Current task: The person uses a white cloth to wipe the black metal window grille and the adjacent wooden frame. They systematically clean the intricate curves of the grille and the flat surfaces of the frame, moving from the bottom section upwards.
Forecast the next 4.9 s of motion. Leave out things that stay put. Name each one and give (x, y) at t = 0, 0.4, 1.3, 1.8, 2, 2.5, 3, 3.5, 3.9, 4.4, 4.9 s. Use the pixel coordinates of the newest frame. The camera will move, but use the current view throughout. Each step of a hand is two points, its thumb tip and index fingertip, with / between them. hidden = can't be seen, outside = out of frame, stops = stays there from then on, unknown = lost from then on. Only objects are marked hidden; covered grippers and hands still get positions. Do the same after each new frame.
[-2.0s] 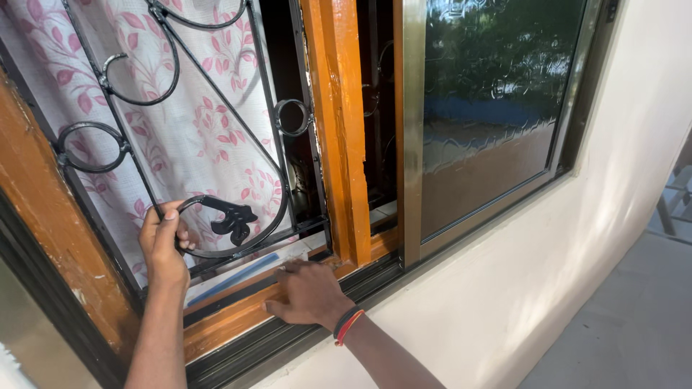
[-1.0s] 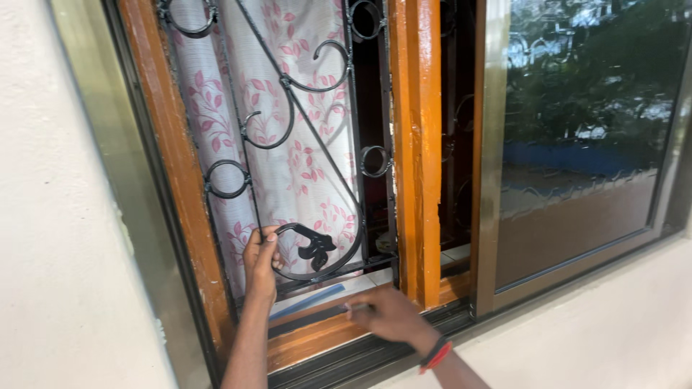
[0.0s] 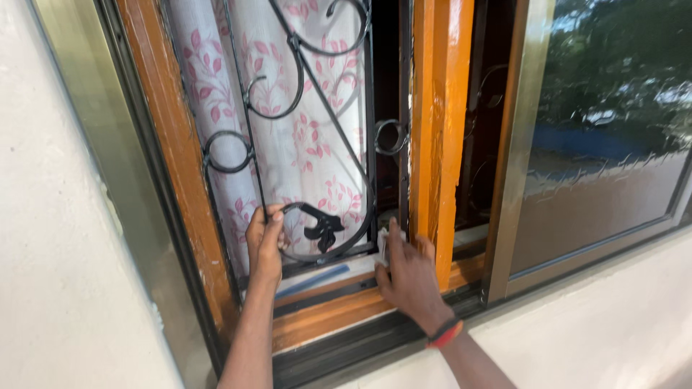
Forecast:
small white cloth: (385, 242) (389, 230) (400, 230) (398, 231) (394, 245) (368, 243) (367, 242) (371, 243) (366, 244) (359, 252) (361, 249)
right hand: (381, 264)/(395, 219) (391, 249)/(386, 211) (398, 252)/(388, 228) (400, 253)/(387, 233) (406, 259)/(391, 235) (377, 264)/(364, 244) (372, 260)/(355, 242) (375, 261)/(360, 243) (365, 257)/(357, 245) (362, 267)/(354, 259) (364, 266)/(358, 254)

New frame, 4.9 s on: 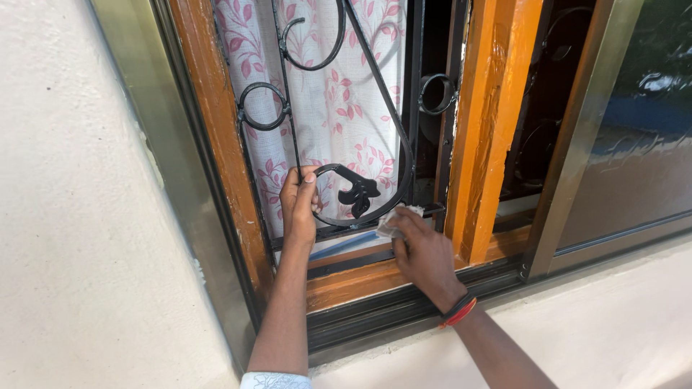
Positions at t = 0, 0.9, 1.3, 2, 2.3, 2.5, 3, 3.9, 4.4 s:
small white cloth: (398, 220) (387, 221) (404, 213) (395, 202) (400, 197) (384, 213) (408, 198) (424, 189) (417, 172)
right hand: (400, 238)/(394, 225) (388, 234)/(376, 226) (405, 225)/(394, 220) (400, 222)/(386, 216) (399, 216)/(388, 207) (390, 238)/(376, 225) (418, 229)/(403, 213) (419, 215)/(411, 201) (415, 186)/(413, 171)

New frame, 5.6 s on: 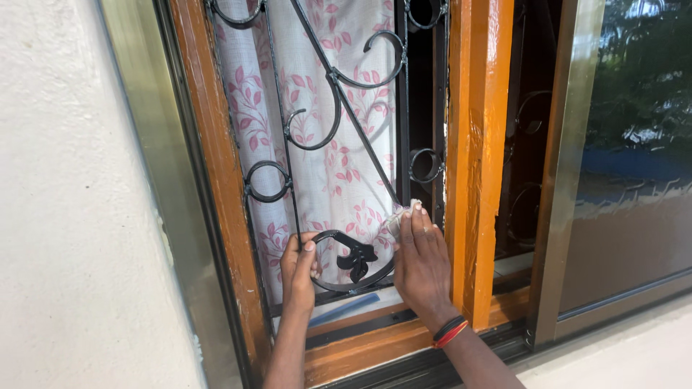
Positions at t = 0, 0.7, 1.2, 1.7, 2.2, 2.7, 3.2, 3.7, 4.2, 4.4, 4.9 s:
small white cloth: (402, 218) (386, 198) (383, 169) (367, 158) (350, 136) (379, 192) (341, 125) (378, 173) (410, 117) (415, 106) (413, 76)
right hand: (399, 244)/(407, 213) (379, 212)/(400, 172) (390, 179)/(395, 148) (356, 191)/(368, 147) (355, 165)/(360, 118) (400, 209)/(387, 176) (361, 144)/(346, 100) (401, 188)/(381, 157) (397, 140)/(401, 112) (409, 129)/(410, 106) (407, 86)/(420, 68)

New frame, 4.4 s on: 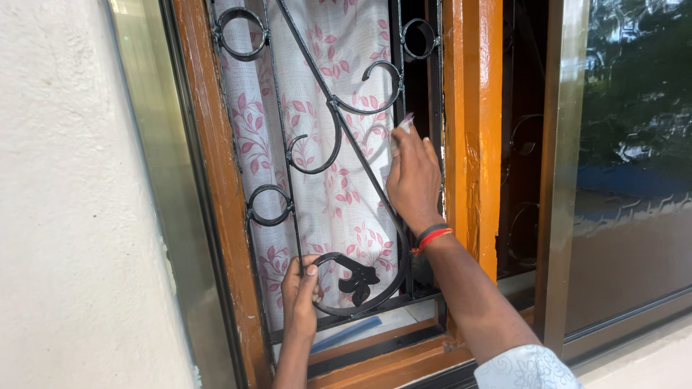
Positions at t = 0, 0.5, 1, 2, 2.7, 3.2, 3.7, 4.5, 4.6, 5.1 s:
small white cloth: (403, 130) (400, 101) (391, 123) (393, 153) (423, 126) (413, 172) (410, 178) (411, 181) (414, 180) (412, 170)
left hand: (313, 268)/(320, 262) (316, 268)/(323, 265) (309, 269)/(316, 264) (311, 268)/(318, 263) (310, 268)/(316, 264) (310, 269)/(316, 263) (311, 269)/(316, 265) (312, 272)/(315, 270) (311, 274)/(316, 272) (301, 268)/(304, 263)
right hand: (399, 151)/(398, 129) (395, 110)/(406, 93) (386, 131)/(399, 126) (390, 154)/(404, 144) (422, 131)/(432, 101) (428, 193)/(416, 160) (418, 193)/(415, 171) (419, 188)/(412, 168) (419, 188)/(415, 165) (418, 182)/(415, 159)

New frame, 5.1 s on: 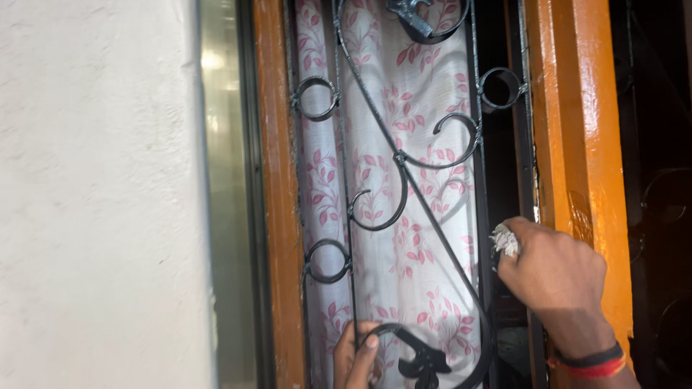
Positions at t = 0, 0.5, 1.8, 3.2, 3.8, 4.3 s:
small white cloth: (505, 240) (508, 236) (502, 244) (518, 256) (528, 225) (500, 267)
right hand: (513, 255)/(509, 227) (515, 251)/(513, 219) (505, 252)/(499, 232) (533, 266)/(520, 250) (543, 240)/(529, 213) (515, 283)/(493, 262)

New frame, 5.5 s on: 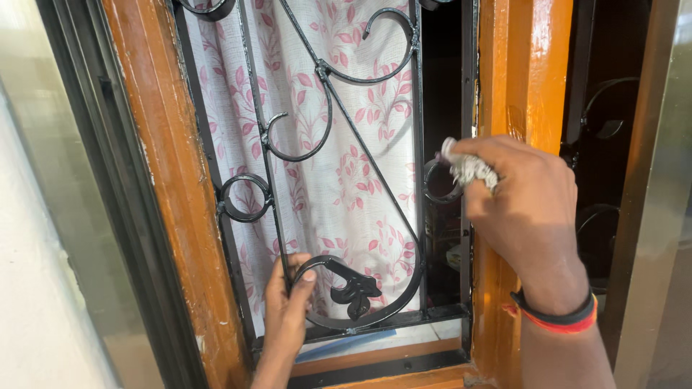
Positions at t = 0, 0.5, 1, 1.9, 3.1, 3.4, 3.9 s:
small white cloth: (469, 168) (455, 180) (443, 187) (355, 218) (425, 154) (422, 157) (417, 132)
left hand: (310, 273)/(303, 259) (341, 160)/(307, 108) unknown
right hand: (477, 178)/(456, 151) (467, 192)/(447, 165) (452, 193)/(432, 169) (379, 243)/(351, 219) (440, 173)/(415, 132) (441, 183)/(423, 131) (436, 150)/(422, 106)

